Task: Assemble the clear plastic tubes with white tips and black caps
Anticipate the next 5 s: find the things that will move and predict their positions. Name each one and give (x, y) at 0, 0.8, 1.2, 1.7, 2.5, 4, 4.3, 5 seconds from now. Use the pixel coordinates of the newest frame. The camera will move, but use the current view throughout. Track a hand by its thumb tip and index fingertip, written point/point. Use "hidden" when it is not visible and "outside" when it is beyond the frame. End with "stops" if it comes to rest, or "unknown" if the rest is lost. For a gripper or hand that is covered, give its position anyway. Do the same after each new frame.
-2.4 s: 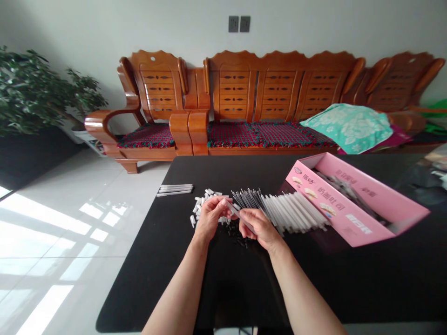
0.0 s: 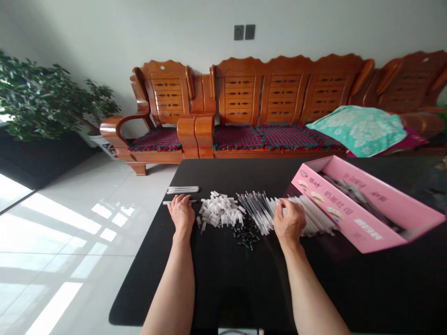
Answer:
clear plastic pen tube: (180, 202) (235, 204) (235, 205) (233, 205) (232, 206) stops
left hand: (188, 203)/(192, 196) (245, 210)/(250, 208) (231, 199)/(234, 202) (230, 200)/(232, 203) (229, 199)/(229, 206) stops
right hand: (280, 202)/(279, 200) (252, 208)/(252, 220) (252, 207)/(250, 214) (250, 208)/(248, 218) (247, 214)/(248, 218) (248, 214)/(247, 216) (247, 213)/(247, 216) (248, 213)/(247, 212)

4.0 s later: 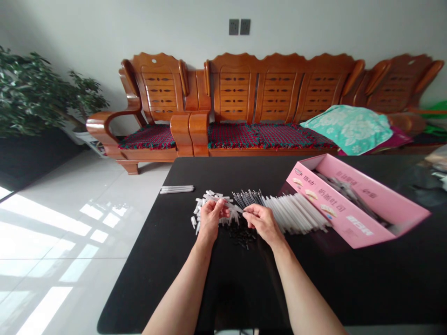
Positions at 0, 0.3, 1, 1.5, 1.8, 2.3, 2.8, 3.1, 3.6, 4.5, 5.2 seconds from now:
clear plastic pen tube: (227, 206) (227, 205) (225, 204) (213, 201) (214, 200) (185, 198) (217, 199) (231, 208) (237, 213) (289, 207) hidden
left hand: (225, 199)/(224, 206) (224, 199)/(225, 204) (224, 199)/(224, 205) (217, 197)/(218, 200) (218, 196)/(219, 200) (184, 191)/(188, 195) (224, 199)/(226, 201) (233, 203)/(235, 201) (226, 200)/(229, 203) (238, 211)/(235, 213) (222, 202)/(221, 202)
right hand: (243, 213)/(243, 215) (243, 213)/(243, 216) (243, 213)/(243, 211) (245, 212)/(246, 216) (244, 211)/(242, 215) (261, 205)/(261, 214) (253, 205)/(252, 209) (242, 212)/(242, 223) (239, 214)/(237, 226) (280, 206)/(282, 209) (266, 203)/(266, 209)

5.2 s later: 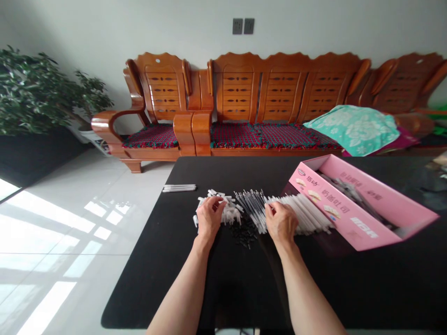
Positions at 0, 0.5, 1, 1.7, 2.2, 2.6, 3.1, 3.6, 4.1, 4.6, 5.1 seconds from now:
clear plastic pen tube: (180, 185) (180, 185) (179, 190) (180, 191) (211, 194) (239, 202) (233, 204) (230, 204) stops
clear plastic pen tube: (180, 188) (180, 188) (177, 194) (176, 202) stops
clear plastic pen tube: (179, 190) (179, 190) (176, 197) (175, 205) stops
left hand: (224, 202)/(223, 202) (190, 195)/(190, 185) (191, 199)/(192, 192) (190, 193)/(193, 189) (225, 195)/(228, 196) (243, 207)/(248, 204) (227, 196)/(231, 200) stops
right hand: (268, 203)/(269, 210) (265, 202)/(266, 210) (266, 203)/(266, 210) (265, 204)/(265, 210) (255, 205)/(250, 211) (251, 207)/(251, 217) (252, 205)/(249, 214) (247, 210)/(247, 217) (246, 210)/(246, 219) stops

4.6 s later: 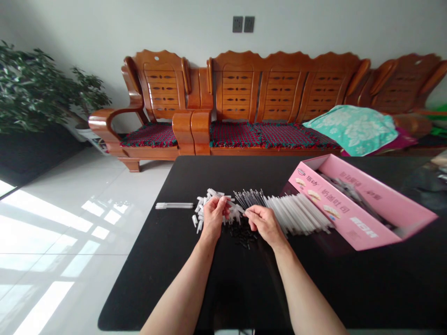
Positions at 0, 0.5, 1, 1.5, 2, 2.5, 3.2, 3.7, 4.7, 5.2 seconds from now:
clear plastic pen tube: (229, 204) (228, 204) (229, 204) (228, 203) (228, 204) (226, 203) (215, 197) (188, 193) (232, 207) (236, 210)
left hand: (226, 196)/(230, 202) (226, 196)/(230, 201) (226, 196)/(230, 201) (226, 195)/(229, 201) (226, 195)/(229, 201) (225, 195)/(228, 201) (218, 194)/(221, 198) (192, 188)/(195, 192) (227, 198)/(233, 199) (230, 198)/(232, 200)
right hand: (246, 211)/(245, 219) (244, 213)/(244, 220) (244, 213)/(246, 217) (244, 212)/(244, 215) (245, 213)/(245, 218) (245, 213)/(244, 221) (244, 215)/(244, 215) (259, 209)/(260, 215) (242, 213)/(238, 223) (241, 213)/(240, 227)

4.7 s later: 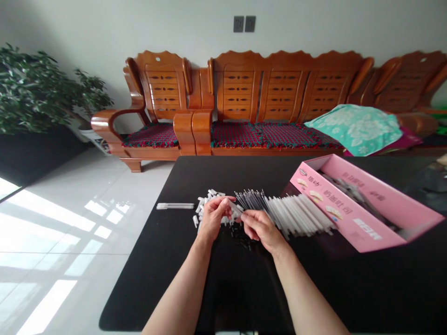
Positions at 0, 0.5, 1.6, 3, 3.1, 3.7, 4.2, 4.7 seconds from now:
clear plastic pen tube: (233, 207) (237, 210) (301, 208) hidden hidden hidden hidden hidden
clear plastic pen tube: (175, 204) (175, 204) (175, 204) (203, 201) (230, 205) (233, 206) (231, 206) (230, 206)
left hand: (228, 199)/(234, 199) (231, 199)/(233, 200) (227, 202)/(225, 200) (221, 201)/(222, 202) (238, 208)/(241, 208) (228, 196)/(231, 201) (227, 196)/(228, 200) (226, 196)/(227, 201)
right hand: (243, 214)/(239, 224) (242, 214)/(241, 228) (293, 205)/(294, 206) (261, 205)/(258, 207) (254, 208)/(251, 213) (250, 207)/(248, 216) (249, 209)/(246, 220) (246, 212)/(247, 218)

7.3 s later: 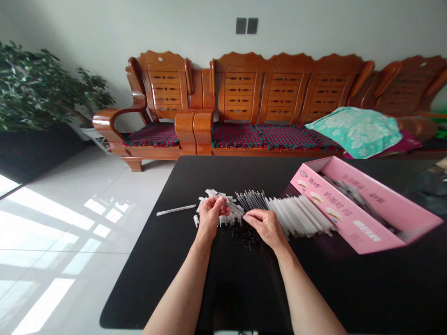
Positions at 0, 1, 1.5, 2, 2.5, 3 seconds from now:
clear plastic pen tube: (222, 200) (234, 208) (240, 212) (239, 212) (239, 213) (277, 204)
left hand: (225, 196)/(226, 201) (239, 206)/(242, 207) (235, 203)/(238, 203) (232, 200)/(234, 203) (230, 200)/(233, 203) (225, 197)/(223, 195)
right hand: (245, 217)/(245, 221) (245, 214)/(243, 221) (244, 215)/(238, 227) (242, 215)/(241, 226) (243, 215)/(242, 228) (275, 204)/(275, 202)

